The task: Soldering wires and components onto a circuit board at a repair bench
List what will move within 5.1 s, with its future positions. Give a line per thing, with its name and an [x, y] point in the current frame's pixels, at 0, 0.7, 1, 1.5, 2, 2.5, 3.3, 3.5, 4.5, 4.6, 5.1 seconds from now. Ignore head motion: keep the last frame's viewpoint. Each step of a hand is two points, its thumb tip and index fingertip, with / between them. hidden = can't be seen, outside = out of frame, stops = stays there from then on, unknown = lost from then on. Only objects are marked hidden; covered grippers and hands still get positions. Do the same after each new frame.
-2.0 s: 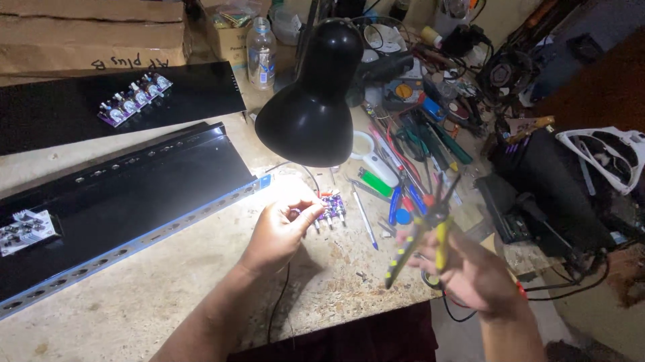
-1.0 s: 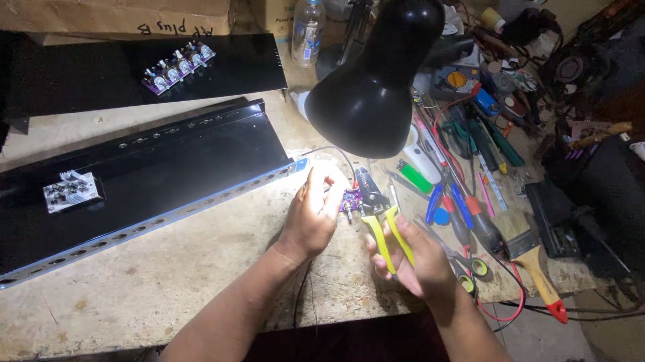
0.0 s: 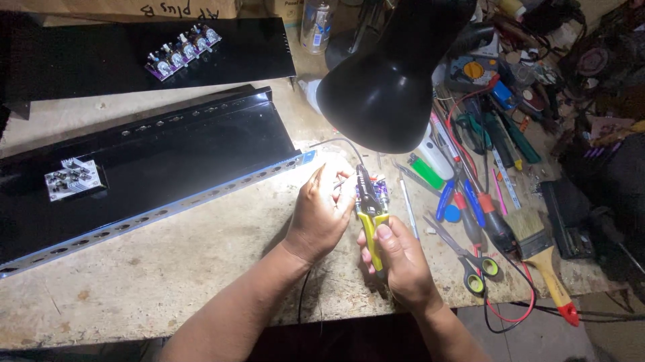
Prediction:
yellow-handled wire stripper: [371, 216] [369, 216] [369, 216] [370, 216] [369, 217] [368, 218] [475, 192] [445, 206] [376, 223] stops
left hand: [349, 184]/[349, 178] [347, 183]/[348, 179] [346, 185]/[348, 178] [348, 189]/[347, 179] [350, 188]/[346, 179] [345, 187]/[344, 179] [317, 170]/[320, 164] [342, 173]/[342, 174] [356, 181]/[355, 180] stops
right hand: [380, 228]/[373, 240] [383, 227]/[360, 231] [380, 231]/[370, 243] [372, 232]/[360, 241] [369, 232]/[361, 238] [368, 234]/[365, 232] [473, 198]/[450, 197] [450, 224]/[432, 203] [384, 238]/[361, 241] [383, 239]/[363, 241] [380, 237]/[369, 244]

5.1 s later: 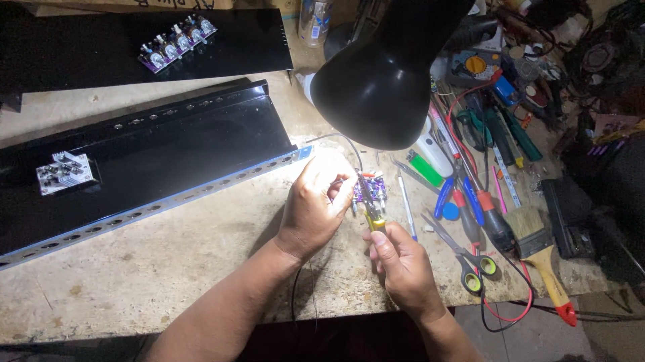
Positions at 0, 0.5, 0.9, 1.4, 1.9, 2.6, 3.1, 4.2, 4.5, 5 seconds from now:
yellow-handled wire stripper: [375, 221] [479, 193] [373, 220] [371, 219] [375, 221] [381, 225] [510, 180] [480, 171] stops
thin black cable: [297, 280] [289, 279] [291, 279] [286, 286] [283, 292] [283, 295] [287, 270] [292, 305] [289, 302] [292, 290]
left hand: [350, 178]/[352, 181] [333, 166]/[331, 163] [354, 173]/[354, 172] [350, 176]/[348, 174] [348, 183]/[347, 183] [345, 187]/[350, 187] [339, 173]/[339, 169] [315, 232]/[311, 236] [309, 232]/[303, 236] [314, 216]/[310, 219]
right hand: [377, 234]/[366, 241] [486, 209]/[465, 195] [381, 235]/[359, 239] [378, 232]/[358, 238] [373, 238]/[380, 258] [378, 239]/[380, 249] [500, 186]/[512, 214] [336, 236]/[338, 233] [329, 240]/[332, 241] [333, 230]/[330, 227]

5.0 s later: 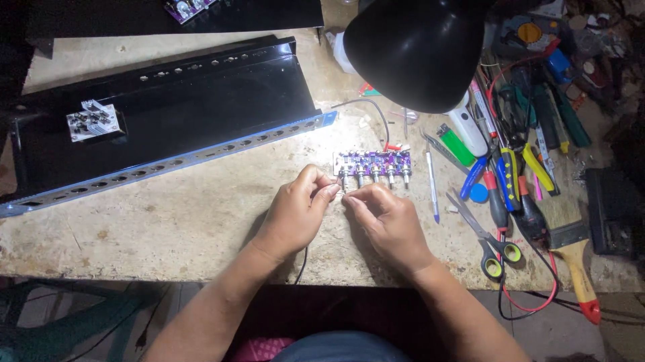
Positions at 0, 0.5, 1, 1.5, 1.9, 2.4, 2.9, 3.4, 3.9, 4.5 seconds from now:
soldering iron: outside outside outside [598, 243] [546, 250] [429, 245] [421, 244] stops
left hand: [333, 185]/[329, 188] [341, 192]/[341, 190] [338, 195]/[338, 191] [338, 196]/[333, 197] [336, 204]/[333, 204] stops
right hand: [351, 201]/[349, 198] [427, 220]/[432, 204] outside/[635, 247] outside/[642, 261] [531, 257]/[535, 247] [421, 250]/[431, 235] [410, 248]/[422, 235] stops

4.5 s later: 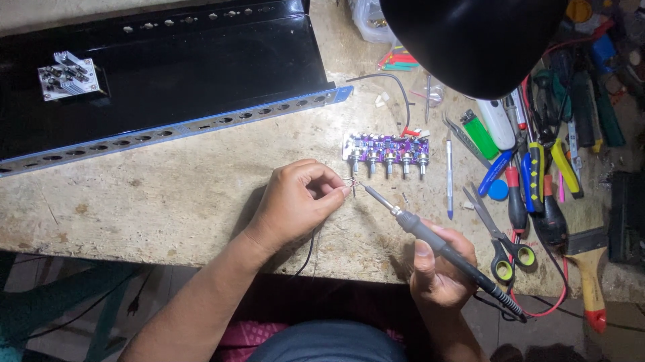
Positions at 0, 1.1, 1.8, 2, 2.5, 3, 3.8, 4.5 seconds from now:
thin black cable: [312, 242] [308, 243] [309, 242] [309, 242] [310, 243] [311, 243] [310, 259] [307, 255]
soldering iron: [434, 240] [439, 242] [435, 244] [434, 243] [432, 242] [432, 242] [591, 271] outside
right hand: [420, 243]/[433, 230] [428, 246]/[442, 232] [422, 245]/[437, 233] [420, 247]/[435, 232] [419, 245]/[432, 231] [420, 244]/[432, 231] [564, 268]/[578, 259] outside

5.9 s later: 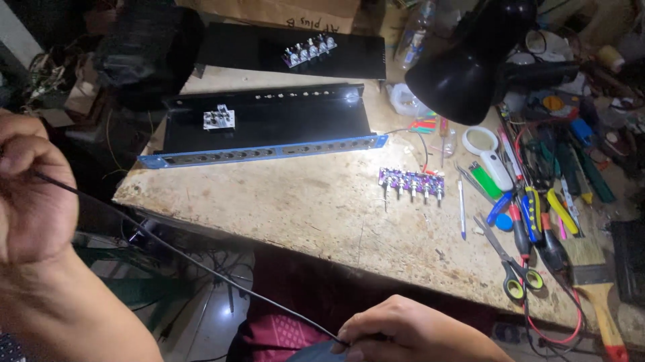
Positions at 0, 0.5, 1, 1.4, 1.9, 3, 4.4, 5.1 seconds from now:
thin black cable: [192, 261] [215, 123] [202, 153] [201, 155] [202, 146] [245, 165] [248, 154] [284, 132]
purple circuit board with five potentiometers: [309, 51] [309, 51] [309, 51] [305, 57] [341, 108] [399, 235] stops
right hand: [348, 359]/[340, 345] [291, 122]/[275, 100] [339, 73]/[335, 58] [319, 56]/[318, 49] [386, 100]/[387, 98] [462, 220]/[462, 212] [467, 155]/[464, 149] [444, 181]/[440, 175]

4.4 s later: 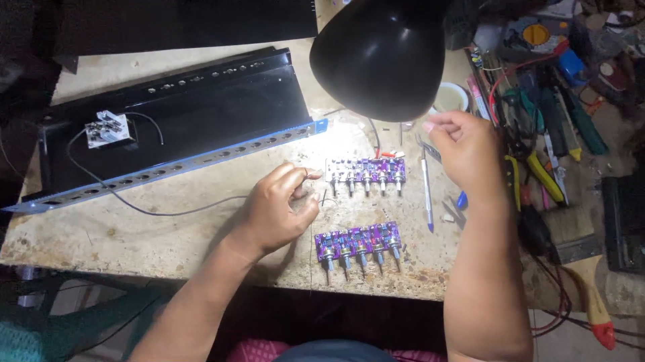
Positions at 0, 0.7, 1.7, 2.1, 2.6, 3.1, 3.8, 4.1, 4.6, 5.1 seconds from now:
thin black cable: [123, 199] [160, 164] [155, 165] [150, 166] [156, 163] [155, 164] [140, 153] [153, 154] stops
left hand: [316, 195]/[316, 187] [349, 149]/[352, 141] [343, 128]/[343, 127] [347, 133]/[348, 132] [350, 135]/[357, 130] [360, 140]/[358, 137] [363, 143]/[366, 138] stops
right hand: [430, 131]/[425, 122] [403, 170]/[399, 162] [435, 137]/[430, 130] [394, 149]/[392, 143] [405, 140]/[409, 143] [390, 152]/[389, 148] [390, 135]/[385, 135] [382, 144]/[381, 137] [384, 144]/[380, 139] [384, 144]/[380, 143]

